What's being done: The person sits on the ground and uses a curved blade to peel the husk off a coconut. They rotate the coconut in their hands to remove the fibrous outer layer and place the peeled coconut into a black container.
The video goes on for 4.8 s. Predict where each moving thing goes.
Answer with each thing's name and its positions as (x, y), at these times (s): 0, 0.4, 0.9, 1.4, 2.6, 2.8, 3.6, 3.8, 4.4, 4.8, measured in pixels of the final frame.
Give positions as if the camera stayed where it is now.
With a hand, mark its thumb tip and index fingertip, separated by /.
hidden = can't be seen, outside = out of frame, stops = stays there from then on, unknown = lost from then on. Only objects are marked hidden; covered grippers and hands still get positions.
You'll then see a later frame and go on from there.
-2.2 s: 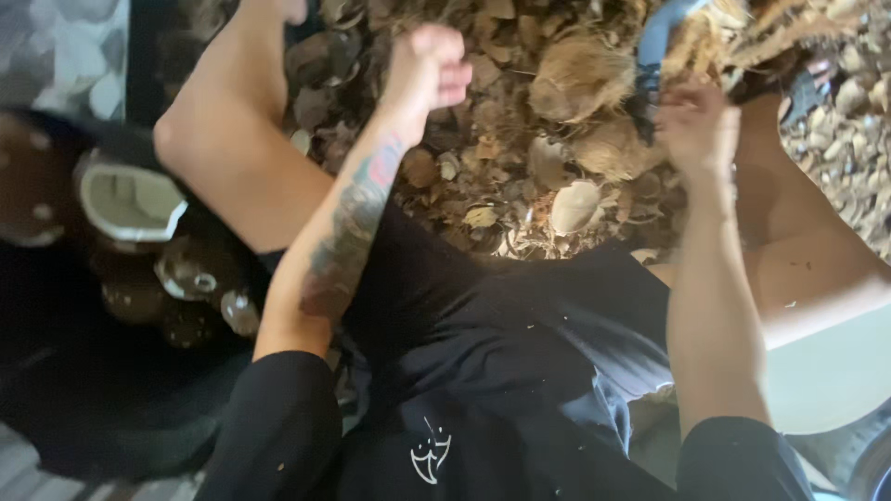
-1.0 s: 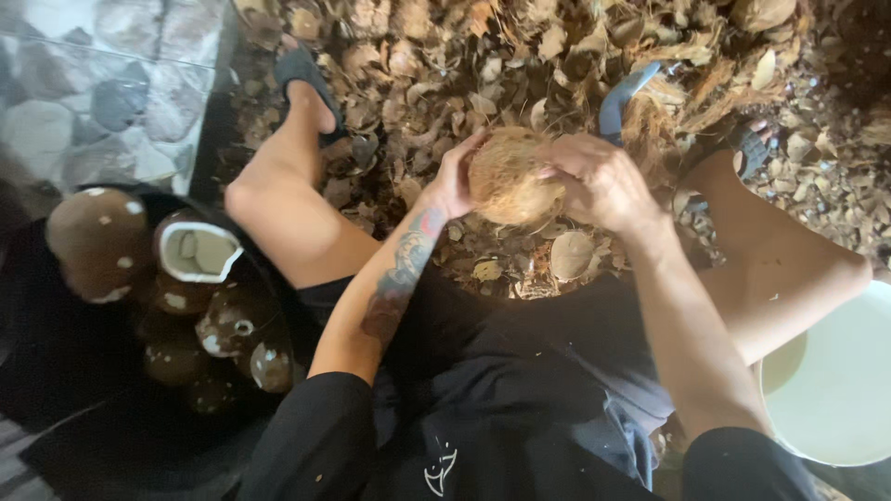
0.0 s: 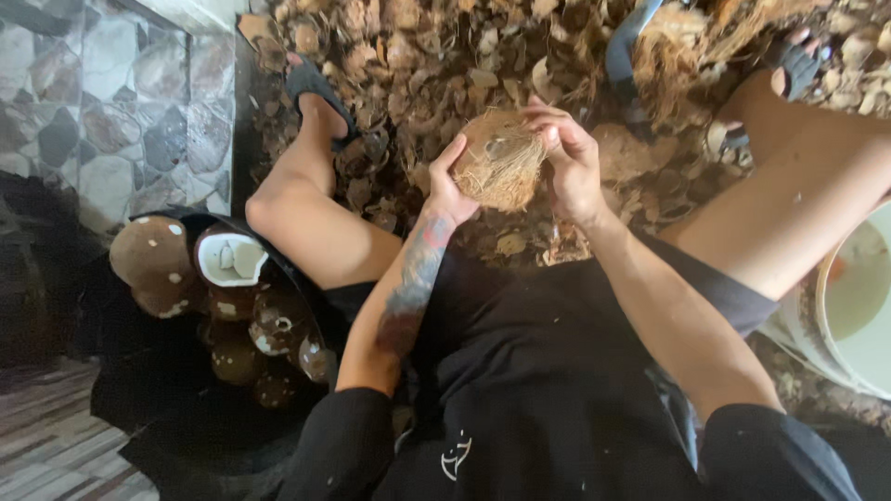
brown fibrous coconut: (500, 160) (496, 183) (500, 185) (509, 187) (488, 163) (490, 150) (500, 186) (497, 182) (475, 180) (503, 166)
left hand: (464, 141)/(484, 133) (468, 155)/(492, 166) (478, 161)/(489, 147) (521, 203)/(524, 158) (457, 135)/(485, 140) (457, 125)/(475, 127) (478, 146)/(502, 155) (472, 149)/(496, 157) (442, 162)/(457, 141) (473, 184)/(491, 137)
right hand: (549, 130)/(526, 130) (505, 164)/(503, 148) (523, 129)/(515, 137) (549, 126)/(542, 135) (690, 80)/(684, 78) (547, 99)/(556, 88) (452, 145)/(477, 160) (448, 144)/(473, 167) (519, 40)/(486, 99) outside

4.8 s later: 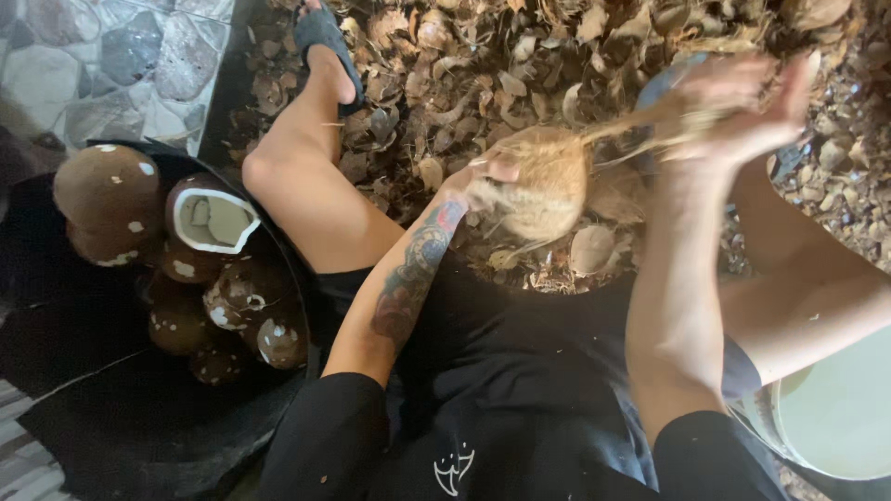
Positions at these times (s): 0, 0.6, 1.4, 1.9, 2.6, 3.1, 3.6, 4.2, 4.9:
brown fibrous coconut: (537, 182) (537, 213) (547, 193) (556, 198) (546, 175) (538, 176) (538, 186) (539, 198) (535, 188)
left hand: (507, 193)/(541, 151) (542, 225)/(560, 169) (543, 215)/(559, 154) (560, 213)/(571, 162) (537, 185)/(551, 138) (524, 185)/(540, 138) (532, 197)/(545, 152) (531, 220)/(551, 167) (549, 205)/(535, 151)
right hand: (830, 74)/(800, 42) (549, 193)/(554, 198) (585, 156)/(581, 161) (611, 136)/(607, 147) (599, 152)/(591, 149) (740, 120)/(738, 121) (606, 148)/(592, 137) (614, 157)/(607, 151) (604, 162)/(594, 162)

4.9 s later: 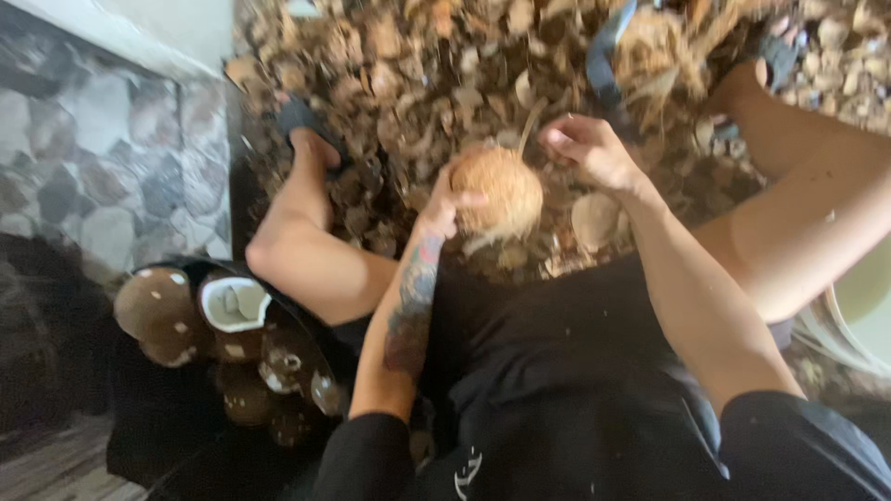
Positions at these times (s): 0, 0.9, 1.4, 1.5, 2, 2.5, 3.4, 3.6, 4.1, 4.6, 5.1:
brown fibrous coconut: (494, 193) (501, 207) (502, 213) (501, 215) (481, 166) (474, 164) (483, 180) (495, 188) (496, 194) (493, 202) (497, 203)
left hand: (507, 204)/(486, 160) (507, 236)/(504, 172) (509, 242)/(504, 174) (507, 240)/(500, 177) (456, 164)/(465, 147) (446, 150)/(468, 145) (474, 166)/(469, 162) (483, 179)/(482, 167) (478, 185)/(487, 172) (494, 181)/(500, 178) (482, 182)/(494, 178)
right hand: (547, 147)/(540, 150) (519, 147)/(521, 162) (516, 187)/(513, 187) (533, 167)/(534, 170) (545, 157)/(551, 139) (464, 199)/(474, 147) (515, 155)/(508, 154) (556, 147)/(548, 134) (527, 144)/(540, 151) (494, 206)/(494, 190) (660, 100)/(701, 111)

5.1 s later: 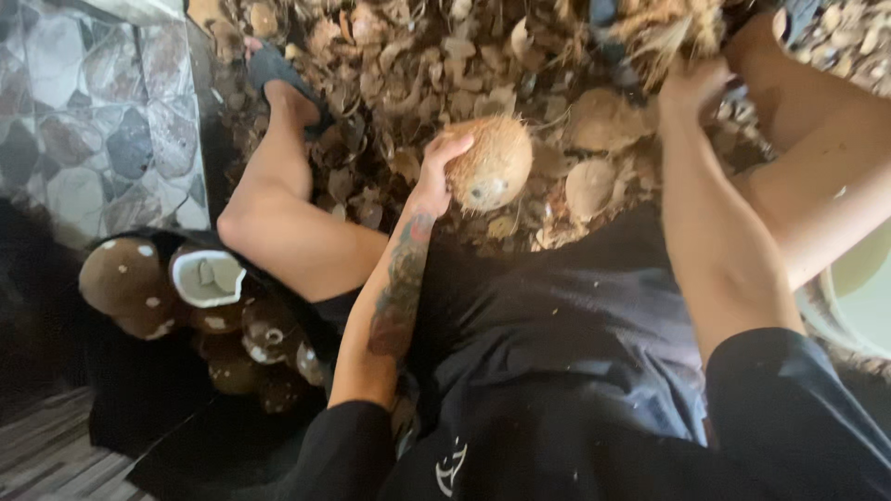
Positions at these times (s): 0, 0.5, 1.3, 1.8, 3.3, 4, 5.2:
brown fibrous coconut: (487, 163) (480, 129) (449, 117) (441, 121) (445, 143) (445, 117) (437, 132)
curved steel blade with dark handle: (606, 28) (606, 28) (599, 12) outside (498, 184) (483, 153) (507, 168)
left hand: (471, 139)/(485, 134) (457, 105)/(462, 82) (402, 105)/(434, 95) (398, 108)/(432, 97) (411, 107)/(417, 105) (421, 93)/(428, 100) (395, 116)/(419, 106)
right hand: (674, 45)/(718, 60) (497, 87)/(484, 98) (605, 80)/(624, 59) (537, 74)/(544, 66) (524, 239)/(532, 254) (505, 233)/(515, 240) (521, 225)/(534, 236)

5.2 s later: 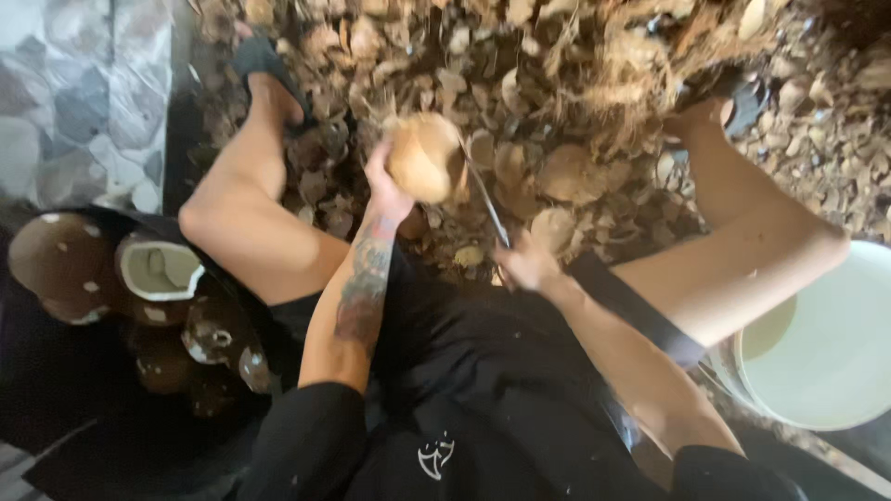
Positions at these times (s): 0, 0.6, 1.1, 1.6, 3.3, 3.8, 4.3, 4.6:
curved steel blade with dark handle: (487, 206) (492, 242) (528, 189) (494, 216) (506, 208) (489, 205) (678, 359) (476, 202)
left hand: (388, 135)/(411, 129) (388, 128)/(411, 121) (393, 142)/(417, 139) (403, 140)/(421, 131) (393, 124)/(421, 123) (401, 132)/(434, 134) (392, 136)/(430, 137) (377, 132)/(406, 124)
right hand: (492, 261)/(502, 273) (460, 315)/(478, 353) (519, 249)/(519, 271) (495, 261)/(499, 273) (506, 253)/(505, 266) (487, 271)/(506, 254) (521, 262)/(522, 262) (501, 273)/(507, 274)

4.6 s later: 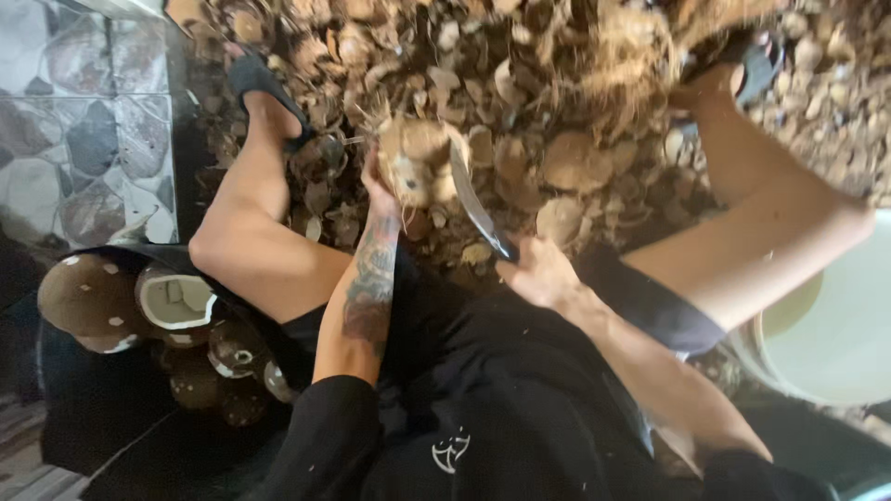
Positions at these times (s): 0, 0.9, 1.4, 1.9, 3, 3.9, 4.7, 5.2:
curved steel blade with dark handle: (473, 206) (496, 217) (484, 205) (645, 319) (499, 178) (648, 308) (498, 198) (478, 212)
left hand: (369, 146)/(398, 133) (386, 140)/(416, 139) (380, 153)/(417, 141) (376, 149)/(407, 136) (369, 142)/(410, 128) (393, 150)/(420, 148) (389, 145)/(410, 139) (375, 147)/(397, 141)
right hand: (505, 275)/(511, 276) (504, 272)/(512, 281) (483, 277)/(497, 281) (491, 269)/(504, 258) (506, 255)/(517, 248) (495, 267)/(503, 259) (501, 262)/(511, 277) (483, 273)/(498, 295)

